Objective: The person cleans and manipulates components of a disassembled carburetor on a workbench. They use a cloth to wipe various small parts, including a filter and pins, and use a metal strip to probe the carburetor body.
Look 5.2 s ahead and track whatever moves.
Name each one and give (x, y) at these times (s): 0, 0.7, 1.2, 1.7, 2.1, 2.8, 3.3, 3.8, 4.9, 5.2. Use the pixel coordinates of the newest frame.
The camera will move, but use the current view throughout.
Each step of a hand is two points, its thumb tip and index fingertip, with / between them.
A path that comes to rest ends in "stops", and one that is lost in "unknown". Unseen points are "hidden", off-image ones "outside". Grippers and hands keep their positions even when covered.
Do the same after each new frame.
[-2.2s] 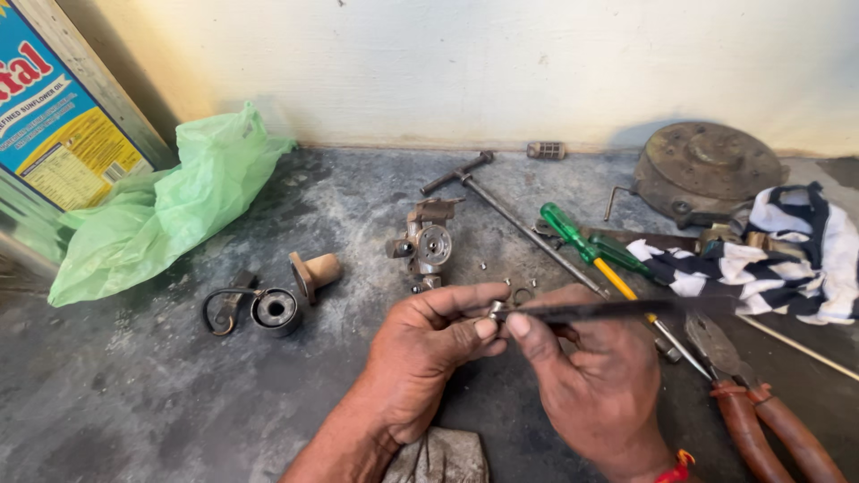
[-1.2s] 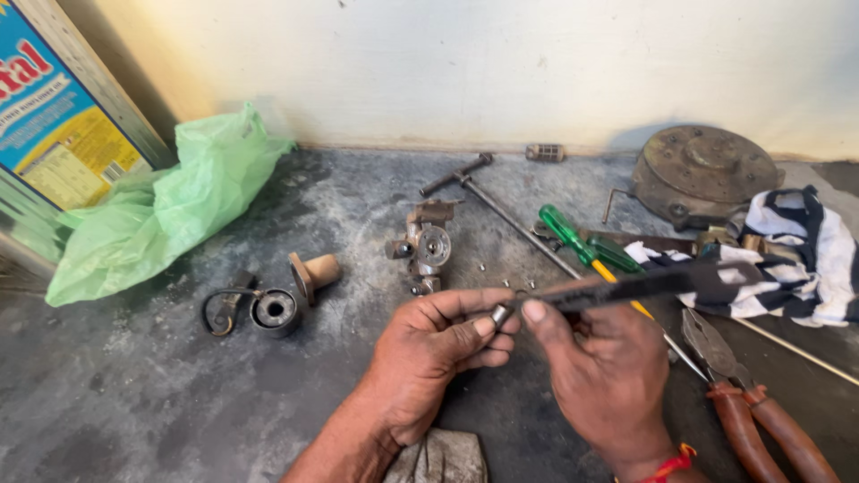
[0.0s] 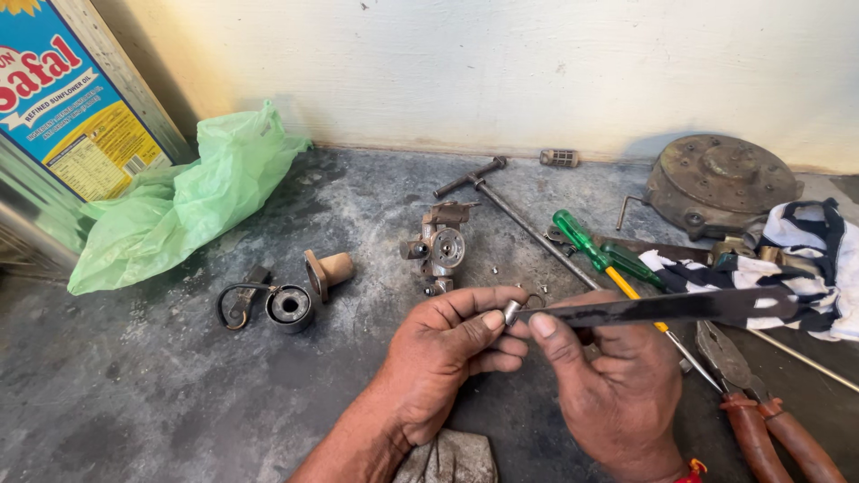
flat dark metal strip (hacksaw blade): (655, 310) (643, 297) (658, 310) (653, 278) (647, 274) (631, 271) (626, 268) (662, 274) (635, 273) (649, 268)
right hand: (542, 322)/(542, 318) (547, 315)/(546, 315) (545, 312)/(544, 311) (559, 309)/(556, 320) (552, 304)/(552, 315) (541, 311)/(541, 321) (544, 315)/(543, 321) (564, 309)/(561, 315) (542, 316)/(544, 321) (553, 316)/(552, 319)

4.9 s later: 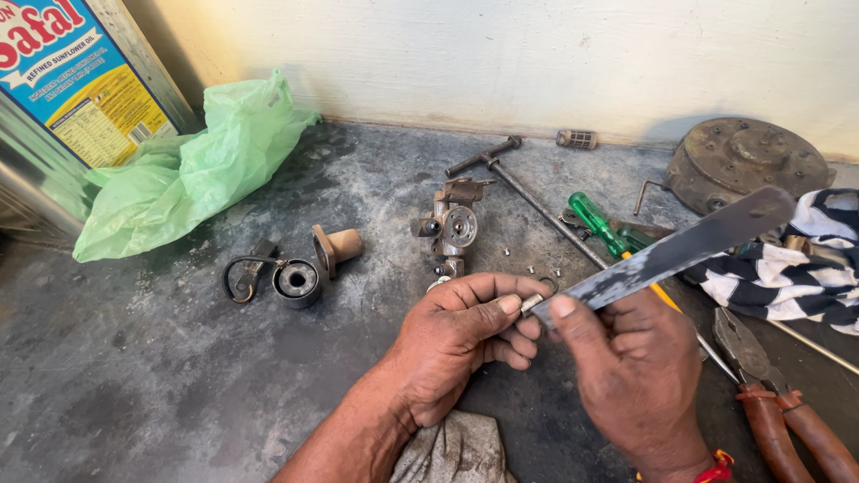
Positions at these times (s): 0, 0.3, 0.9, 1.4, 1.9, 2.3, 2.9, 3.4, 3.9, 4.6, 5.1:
flat dark metal strip (hacksaw blade): (666, 258) (681, 253) (670, 268) (680, 278) (683, 302) (683, 313) (679, 311) (677, 307) (669, 299) (667, 298) (656, 303)
left hand: (513, 297)/(543, 293) (506, 288)/(539, 296) (501, 283)/(526, 294) (504, 281)/(520, 298) (498, 274)/(506, 298) (497, 275)/(510, 295) (499, 276)/(505, 298) (501, 276)/(502, 300) (502, 279)/(501, 303) (509, 281)/(515, 303) (505, 280)/(527, 296)
right hand: (563, 300)/(563, 305) (574, 300)/(572, 303) (556, 309)/(554, 303) (553, 308)/(552, 301) (552, 309)/(554, 301) (550, 309)/(554, 299) (546, 310)/(551, 299) (546, 308)/(548, 300) (541, 308)/(537, 300) (551, 289)/(545, 288) (549, 293)/(542, 299)

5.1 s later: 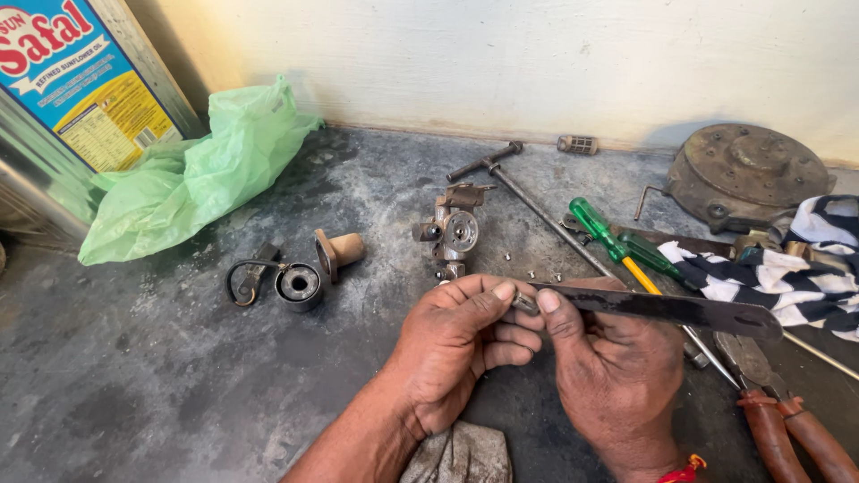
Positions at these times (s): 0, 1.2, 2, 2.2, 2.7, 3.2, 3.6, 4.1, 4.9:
flat dark metal strip (hacksaw blade): (655, 307) (676, 280) (666, 266) (667, 271) (645, 280) (637, 278) (652, 268) (636, 282) (647, 311)
left hand: (506, 285)/(528, 300) (509, 299)/(534, 284) (511, 300)/(532, 292) (508, 299)/(528, 287) (509, 298)/(528, 283) (505, 296)/(524, 279) (505, 296)/(523, 281) (504, 295)/(526, 283) (504, 299)/(523, 273)
right hand: (549, 297)/(543, 303) (574, 295)/(560, 297) (571, 296)/(558, 302) (565, 299)/(555, 305) (554, 301)/(552, 308) (551, 302)/(552, 309) (545, 297)/(547, 307) (543, 305)/(547, 320) (551, 300)/(551, 292)

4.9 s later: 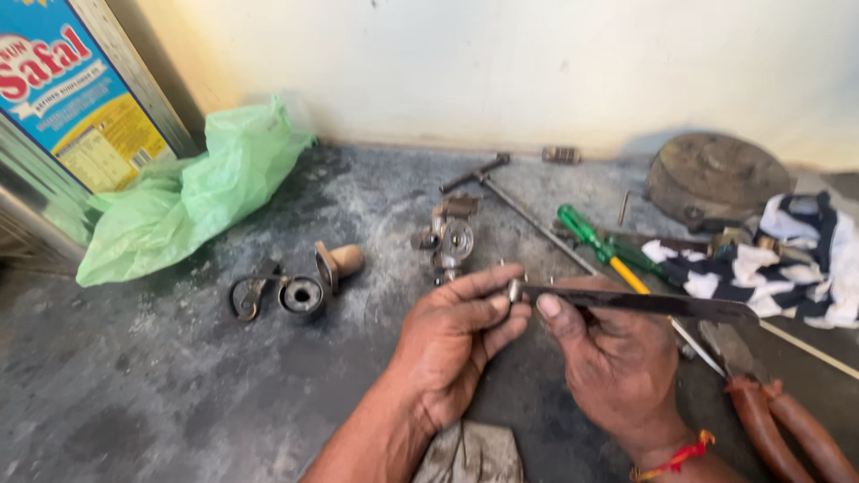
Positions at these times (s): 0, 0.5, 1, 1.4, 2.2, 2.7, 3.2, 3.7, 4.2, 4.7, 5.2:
flat dark metal strip (hacksaw blade): (636, 302) (615, 313) (613, 336) (610, 350) (619, 330) (623, 305) (631, 344) (609, 330) (611, 338) (580, 349) (570, 367)
right hand: (547, 296)/(546, 289) (541, 298)/(539, 285) (539, 302)/(546, 281) (535, 309)/(540, 289) (541, 307)/(548, 289) (552, 292)/(557, 278) (537, 308)/(537, 289) (542, 304)/(545, 282) (534, 299)/(540, 278) (536, 318)/(538, 282) (540, 329)/(533, 285)

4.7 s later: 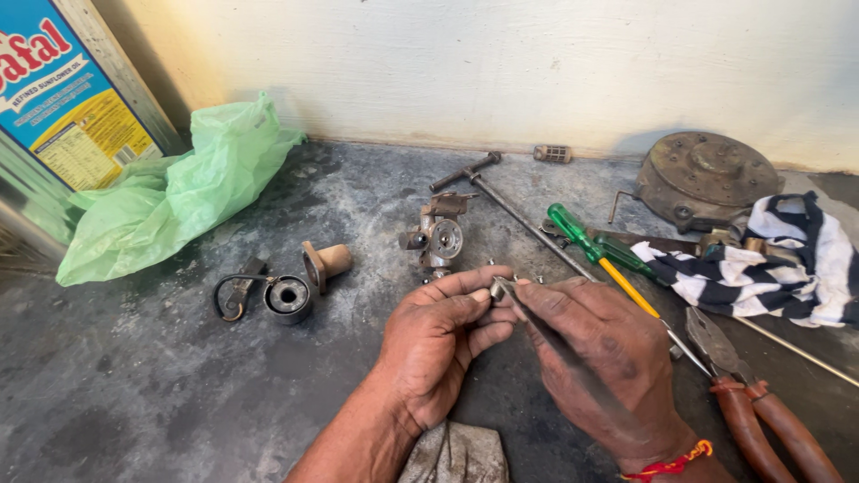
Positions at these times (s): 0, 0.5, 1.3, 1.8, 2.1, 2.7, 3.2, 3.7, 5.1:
flat dark metal strip (hacksaw blade): (564, 350) (554, 368) (545, 361) (550, 371) (550, 366) (561, 358) (560, 363) (558, 361) (590, 359)

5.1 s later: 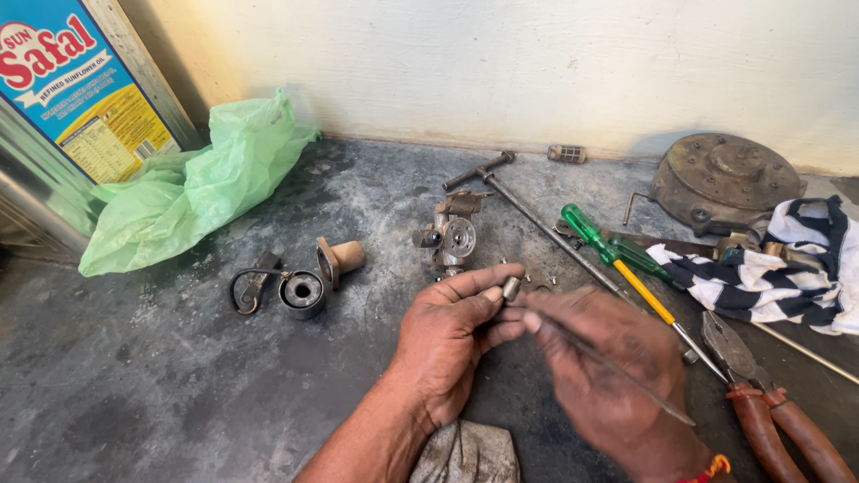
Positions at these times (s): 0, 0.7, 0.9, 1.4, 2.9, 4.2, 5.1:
flat dark metal strip (hacksaw blade): (607, 362) (604, 346) (632, 339) (635, 329) (656, 299) (581, 294) (682, 230)
small silver cylindrical valve plug: (511, 287) (506, 286) (503, 282) (513, 287) (522, 288) hidden (523, 304)
left hand: (495, 289)/(520, 271) (489, 286)/(516, 271) (484, 287)/(512, 264) (504, 293)/(521, 273) (515, 295)/(531, 278) (491, 273)/(496, 276) (525, 311)/(520, 293)
right hand: (526, 325)/(537, 294) (528, 321)/(532, 299) (544, 312)/(545, 296) (555, 305)/(560, 290) (561, 297)/(549, 302) (547, 343)/(563, 355) (594, 308)/(592, 310)

